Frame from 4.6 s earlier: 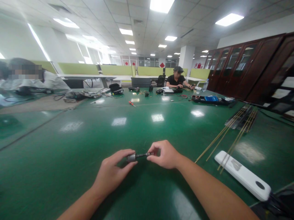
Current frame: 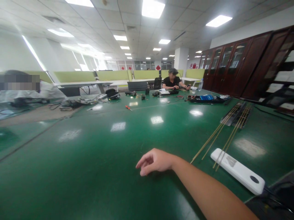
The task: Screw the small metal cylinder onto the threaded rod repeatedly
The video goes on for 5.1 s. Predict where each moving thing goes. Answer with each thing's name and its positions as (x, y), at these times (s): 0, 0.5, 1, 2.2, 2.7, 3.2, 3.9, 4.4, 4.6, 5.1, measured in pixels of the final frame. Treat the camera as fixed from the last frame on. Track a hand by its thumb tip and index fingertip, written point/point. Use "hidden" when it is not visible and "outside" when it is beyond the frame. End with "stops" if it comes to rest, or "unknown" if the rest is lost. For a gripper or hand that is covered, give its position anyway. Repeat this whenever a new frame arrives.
right hand: (142, 177)/(136, 169) (142, 180)/(136, 170) (145, 176)/(140, 166) (145, 171)/(142, 162) (145, 168)/(144, 165) stops

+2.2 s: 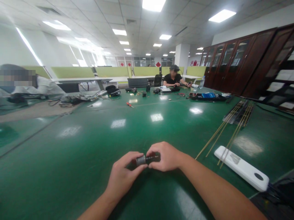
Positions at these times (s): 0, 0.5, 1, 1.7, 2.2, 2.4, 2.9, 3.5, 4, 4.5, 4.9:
right hand: (149, 168)/(147, 160) (150, 165)/(148, 162) (150, 165)/(149, 162) (151, 165)/(149, 162) (151, 165)/(149, 162) (150, 164)/(149, 162) (150, 164)/(149, 162) (150, 164)/(149, 162) (150, 164)/(149, 162) (150, 163)/(149, 161) (149, 162)/(149, 160)

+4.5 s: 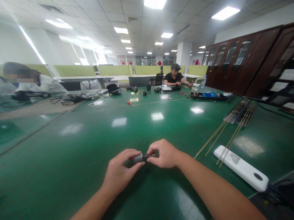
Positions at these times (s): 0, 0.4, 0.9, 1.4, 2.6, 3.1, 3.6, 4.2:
left hand: (142, 162)/(140, 155) (141, 162)/(139, 155) (141, 161)/(139, 154) (140, 161)/(139, 154) (138, 160)/(136, 153) stops

